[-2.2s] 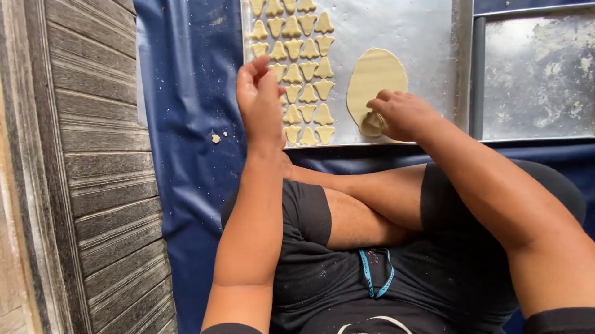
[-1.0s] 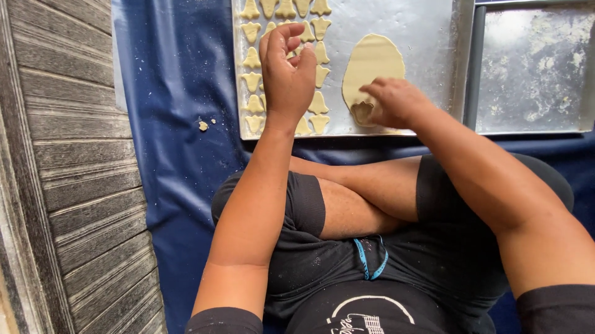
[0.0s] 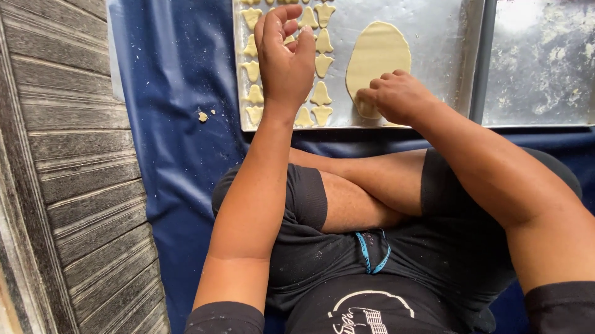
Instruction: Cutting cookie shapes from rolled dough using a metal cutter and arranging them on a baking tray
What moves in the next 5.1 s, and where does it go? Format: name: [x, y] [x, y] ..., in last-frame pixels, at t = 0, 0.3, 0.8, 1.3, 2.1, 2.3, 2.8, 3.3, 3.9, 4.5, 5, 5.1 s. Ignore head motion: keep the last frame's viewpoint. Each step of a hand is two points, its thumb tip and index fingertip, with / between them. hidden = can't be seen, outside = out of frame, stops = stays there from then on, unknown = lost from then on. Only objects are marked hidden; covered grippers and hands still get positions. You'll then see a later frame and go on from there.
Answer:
right hand: [375, 102]/[363, 95] [395, 95]/[359, 81] [378, 104]/[395, 86] [394, 109]/[382, 98] [395, 111]/[380, 87] [393, 114]/[375, 98] [413, 98]/[381, 90] [395, 101]/[375, 96] [396, 105]/[375, 97] [402, 100]/[377, 92] [383, 111]/[381, 91] [384, 112]/[382, 95]

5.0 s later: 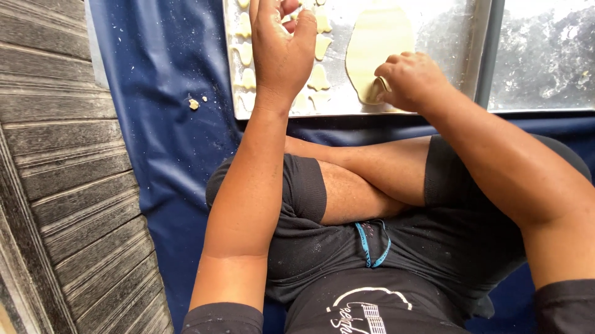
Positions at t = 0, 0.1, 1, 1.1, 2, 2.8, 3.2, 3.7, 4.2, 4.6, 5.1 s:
gray pipe rolling pin: [489, 48] [489, 48] [489, 48] [487, 47] [488, 39] [393, 91] [395, 88] [396, 82] [398, 78] [398, 94] [399, 95]
right hand: [383, 96]/[381, 74] [384, 97]/[382, 79] [480, 38]/[498, 32] [478, 35]/[498, 28] [488, 2]/outside [380, 98]/[373, 89] [380, 91]/[375, 87] [384, 87]/[379, 74] [383, 83]/[378, 78] [385, 98]/[377, 87] [384, 99]/[379, 96]

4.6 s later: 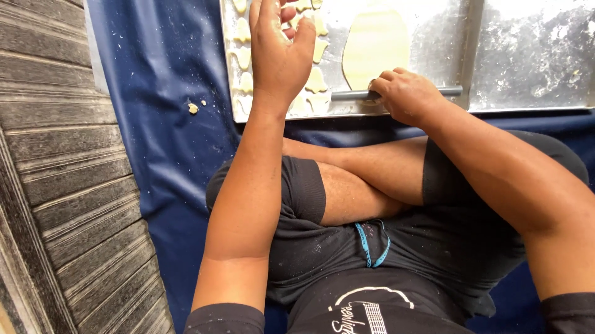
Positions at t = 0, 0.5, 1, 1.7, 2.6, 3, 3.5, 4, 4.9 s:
bell-shaped metal cookie cutter: [374, 93] [374, 93] [374, 93] [374, 93] [372, 93] [376, 74] [382, 52] [383, 51] [357, 83]
gray pipe rolling pin: [397, 94] [397, 94] [394, 81] [419, 42] stops
right hand: [384, 98]/[376, 87] [383, 99]/[377, 96] [380, 85]/[374, 78] [416, 46]/[422, 30] [377, 81]/[377, 82] [386, 67]/[381, 69] [398, 37]/[391, 34] [384, 78]/[390, 60] [361, 91]/[359, 72]

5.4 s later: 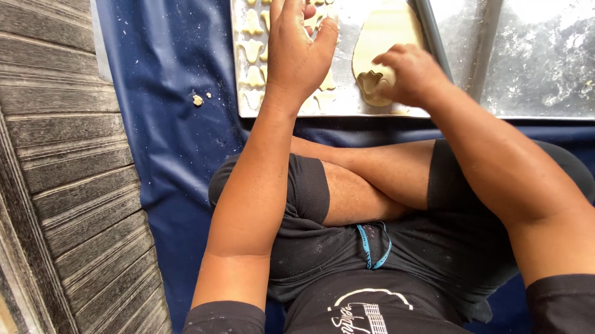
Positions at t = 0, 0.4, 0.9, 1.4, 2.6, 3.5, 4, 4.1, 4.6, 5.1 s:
gray pipe rolling pin: [437, 47] [437, 47] [437, 47] [436, 46] [386, 81] [387, 89] [384, 89] [381, 91] [379, 84] [380, 73]
left hand: [329, 21]/outside [331, 21]/outside [328, 21]/[316, 2] [326, 22]/outside [326, 21]/[315, 4] [328, 21]/[317, 4] [328, 21]/[317, 5] [328, 22]/[319, 5] [330, 22]/[318, 10] [334, 23]/[320, 12]
right hand: [382, 89]/[377, 63] [375, 93]/[369, 75] [392, 85]/[375, 55] [429, 38]/[435, 27] [386, 86]/[383, 80] [384, 94]/[384, 87] [382, 94]/[374, 80] [379, 98]/[368, 81] [373, 90]/[364, 76] [371, 82]/[360, 64]

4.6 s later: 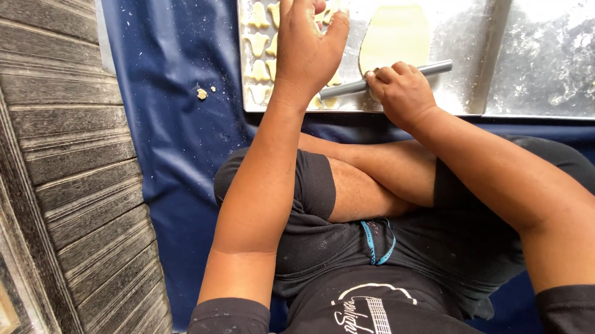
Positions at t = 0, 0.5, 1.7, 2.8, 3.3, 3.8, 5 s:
gray pipe rolling pin: [386, 80] [387, 70] [394, 69] [397, 83] [394, 84] [395, 71] [448, 43]
left hand: [339, 16]/[327, 2] [343, 16]/[328, 4] [339, 20]/outside [336, 15]/outside [339, 18]/outside [340, 18]/outside [344, 24]/outside
right hand: [377, 86]/[368, 72] [376, 79]/[365, 60] [372, 67]/[370, 50] [377, 93]/[368, 78] [380, 93]/[366, 76] [375, 83]/[368, 62] [371, 95]/[370, 61]

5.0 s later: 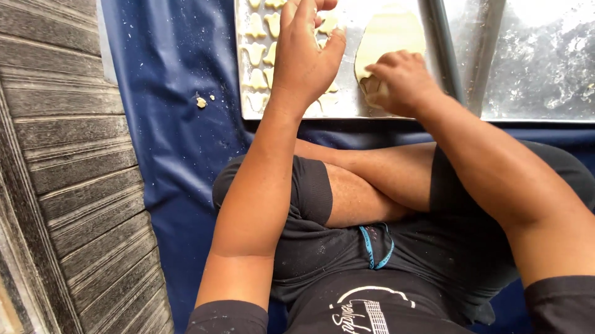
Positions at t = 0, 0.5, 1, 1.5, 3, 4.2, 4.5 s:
bell-shaped metal cookie cutter: [371, 85] [369, 87] [391, 59] [395, 64] [398, 77] stops
right hand: [369, 100]/[366, 67] [375, 93]/[367, 80] [404, 37]/[426, 31] [405, 68]/[392, 49] [421, 80]/[389, 66] [417, 80]/[390, 69] [415, 82]/[390, 66]

